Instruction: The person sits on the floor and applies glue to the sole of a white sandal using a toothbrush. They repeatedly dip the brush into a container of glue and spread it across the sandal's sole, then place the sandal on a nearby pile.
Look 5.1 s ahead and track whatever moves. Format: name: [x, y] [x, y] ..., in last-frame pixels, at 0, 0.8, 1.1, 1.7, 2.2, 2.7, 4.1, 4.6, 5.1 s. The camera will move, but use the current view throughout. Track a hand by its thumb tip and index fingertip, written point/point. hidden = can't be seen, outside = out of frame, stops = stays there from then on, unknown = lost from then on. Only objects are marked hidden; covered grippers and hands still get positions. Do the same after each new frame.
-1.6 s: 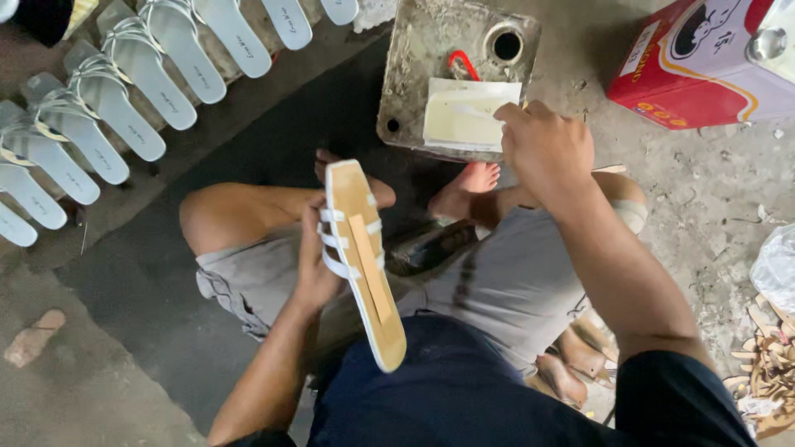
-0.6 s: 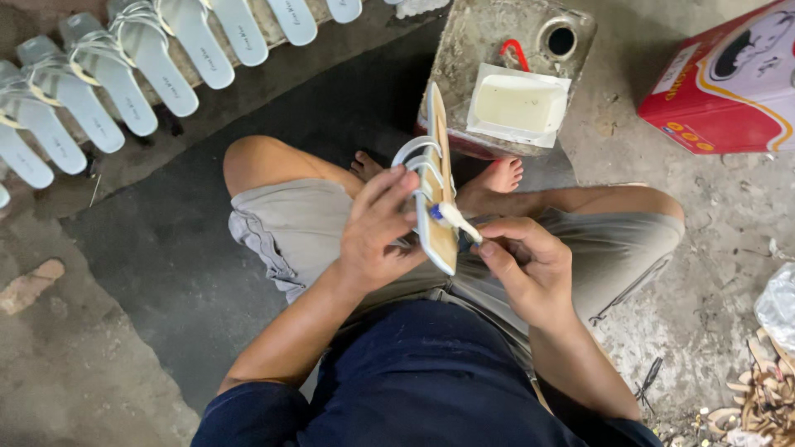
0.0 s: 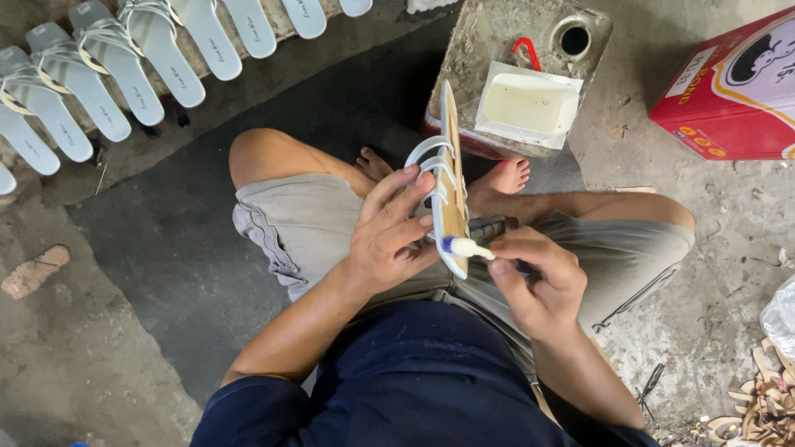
white strappy sandal: [450, 180] [455, 222] [460, 231] [465, 262] [459, 269] [447, 262] [441, 283] [449, 288] [435, 257]
white and blue toothbrush: [493, 256] [491, 244] [499, 236] [501, 242] [499, 256] [506, 244] [505, 206] [576, 121] [556, 166]
left hand: [452, 244]/[432, 216] [458, 283]/[427, 193] [459, 296]/[432, 187] [444, 298]/[444, 173] [430, 268]/[437, 169] [416, 237]/[440, 167] [392, 228]/[453, 193] [410, 245]/[461, 202] [387, 210]/[426, 181]
right hand: [494, 254]/[499, 242] [492, 250]/[498, 239] [503, 244]/[508, 234] [502, 244]/[508, 235] [503, 251]/[510, 244] [512, 242]/[519, 237] [525, 225]/[521, 218] [586, 146]/[589, 138] [570, 170]/[572, 166]

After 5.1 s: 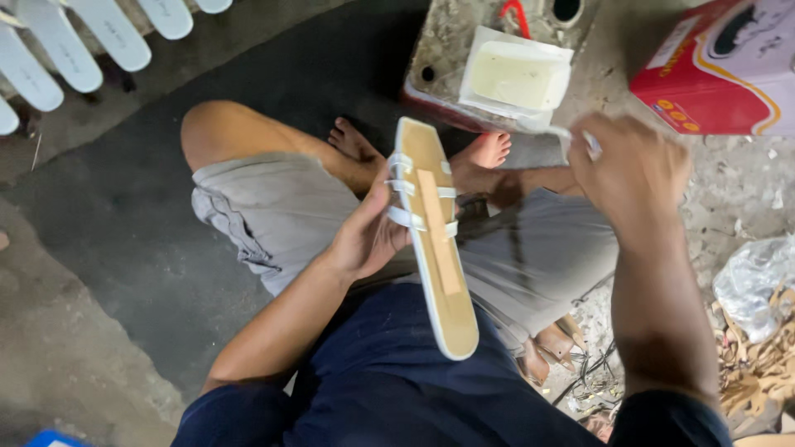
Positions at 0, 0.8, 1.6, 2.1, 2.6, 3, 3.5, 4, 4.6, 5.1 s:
white strappy sandal: [434, 236] [463, 241] [462, 236] [461, 235] [454, 226] [459, 231] [453, 186] [472, 161] [402, 180] [433, 204]
white and blue toothbrush: [562, 133] [504, 226] [509, 232] [509, 229] [509, 253] [510, 239] [571, 293] [602, 151] [565, 84] [471, 213]
left hand: [382, 186]/[422, 151] [432, 212]/[435, 146] [430, 218]/[430, 142] [432, 222]/[429, 142] [415, 196]/[416, 132] [428, 203]/[428, 134] [391, 141]/[415, 120] [451, 196]/[419, 128] [428, 199]/[382, 145] [431, 209]/[412, 208]
right hand: [577, 138]/[579, 133] [511, 226]/[517, 219] [510, 233]/[518, 225] [509, 234]/[515, 225] [512, 250]/[517, 242] [519, 237]/[523, 229] [513, 276]/[540, 245] [562, 171]/[582, 146] [579, 105]/[580, 103] [483, 220]/[478, 206]

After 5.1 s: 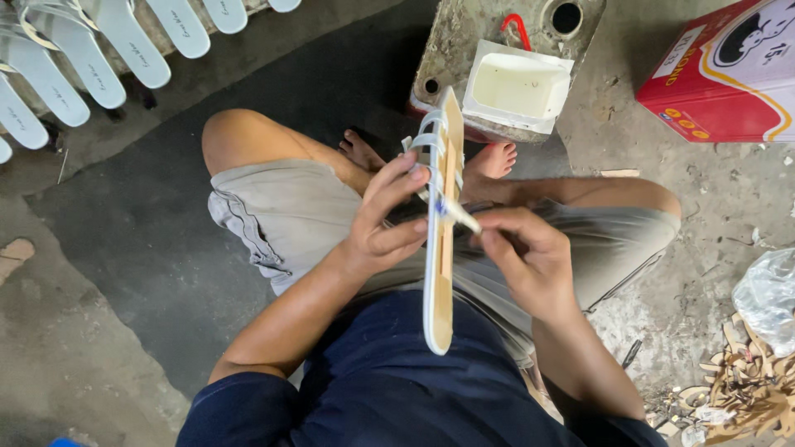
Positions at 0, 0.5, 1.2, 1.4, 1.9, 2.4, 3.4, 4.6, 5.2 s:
white strappy sandal: [441, 217] [437, 189] [437, 185] [436, 182] [461, 182] [478, 224] [471, 213] [459, 194] [462, 192]
white and blue toothbrush: [477, 227] [485, 250] [488, 241] [490, 252] [507, 227] [540, 181] [521, 204] [511, 232] [500, 261]
left hand: [439, 222]/[421, 219] [439, 191]/[422, 183] [436, 185]/[422, 163] [433, 187]/[421, 159] [451, 225]/[444, 157] [459, 271]/[482, 187] [441, 256]/[469, 181] [443, 237]/[455, 151] [443, 246]/[452, 157]
right hand: [488, 234]/[484, 221] [488, 251]/[486, 242] [493, 248]/[492, 238] [490, 257]/[492, 247] [509, 231]/[513, 221] [543, 186]/[549, 176] [524, 202]/[532, 198] [513, 231]/[519, 226] [508, 253]/[513, 246]

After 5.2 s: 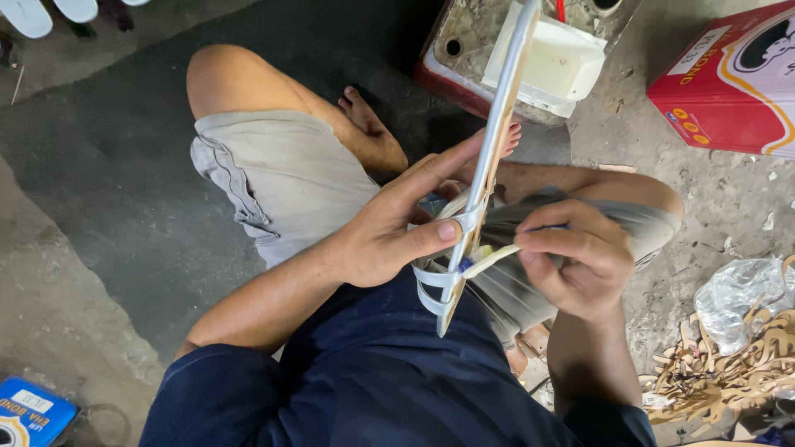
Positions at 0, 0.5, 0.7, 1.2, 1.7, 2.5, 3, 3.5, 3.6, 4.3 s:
white strappy sandal: [486, 174] [479, 186] [460, 199] [444, 140] [483, 127] [476, 131] [469, 132] [436, 101] [425, 97] [438, 154]
white and blue toothbrush: [511, 250] [510, 223] [551, 149] [608, 68] [509, 210] [515, 218] [508, 235] [509, 219] [519, 212] [588, 121]
left hand: [461, 230]/[477, 134] [449, 224]/[471, 144] [422, 195]/[453, 159] [401, 160]/[428, 142] [451, 208]/[461, 172] [453, 218]/[462, 179] [446, 204]/[455, 168] [446, 238]/[443, 180] [447, 241]/[442, 185] [496, 238]/[497, 198]
right hand: [519, 243]/[527, 236] [519, 219]/[524, 212] [565, 154]/[567, 147] [618, 93]/[621, 91] [518, 214]/[519, 203] [523, 221]/[529, 214] [513, 235]/[519, 230] [518, 222]/[521, 213] [524, 219]/[526, 209] [546, 163]/[518, 137]

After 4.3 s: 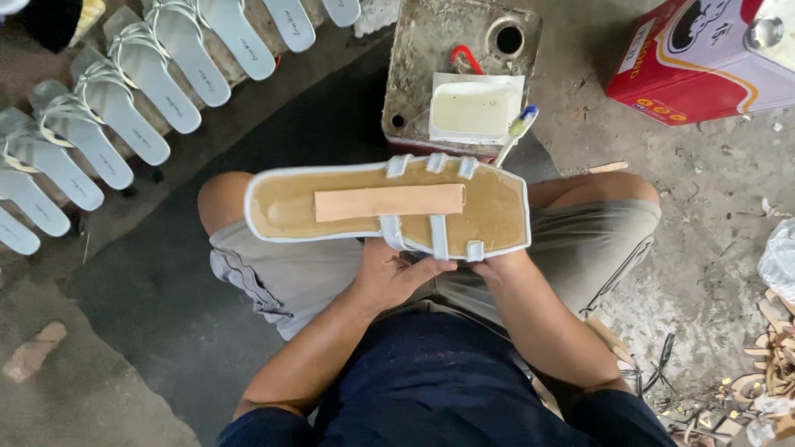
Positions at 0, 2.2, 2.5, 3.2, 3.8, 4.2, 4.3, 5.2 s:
white strappy sandal: hidden hidden hidden [345, 121] [375, 283] [400, 242] [400, 234] [404, 236]
white and blue toothbrush: [511, 143] [649, 205] [656, 175] [561, 104] [521, 160] [462, 269] [450, 273] [452, 289]
right hand: [487, 187]/[460, 171] [684, 187]/[682, 195] [686, 162]/[685, 172] [572, 118]/[580, 107] [533, 179]/[536, 171] [471, 276]/[470, 262] [460, 283]/[457, 269] [454, 291]/[456, 279]

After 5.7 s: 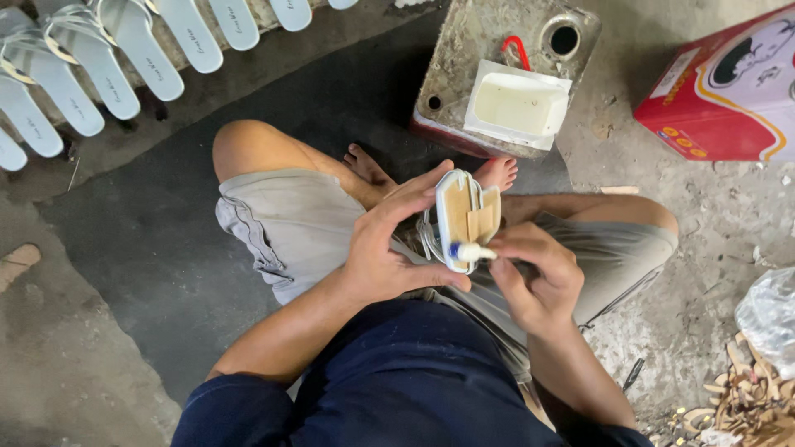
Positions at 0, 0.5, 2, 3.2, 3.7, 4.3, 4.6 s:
white strappy sandal: [463, 220] [465, 235] [457, 274] [432, 287] [445, 270] [460, 272] [459, 270]
white and blue toothbrush: [494, 255] [497, 240] [503, 268] [510, 250] [539, 107] [490, 241] [496, 252]
left hand: [461, 287]/[439, 196] [459, 301]/[443, 193] [432, 267]/[438, 172] [385, 237]/[435, 186] [407, 215]/[437, 191] [431, 241]/[441, 186] [428, 238]/[438, 185]
right hand: [494, 256]/[498, 246] [499, 242]/[503, 233] [507, 262]/[510, 254] [523, 240]/[524, 229] [556, 120]/[560, 119] [496, 246]/[499, 237] [501, 253]/[506, 245]

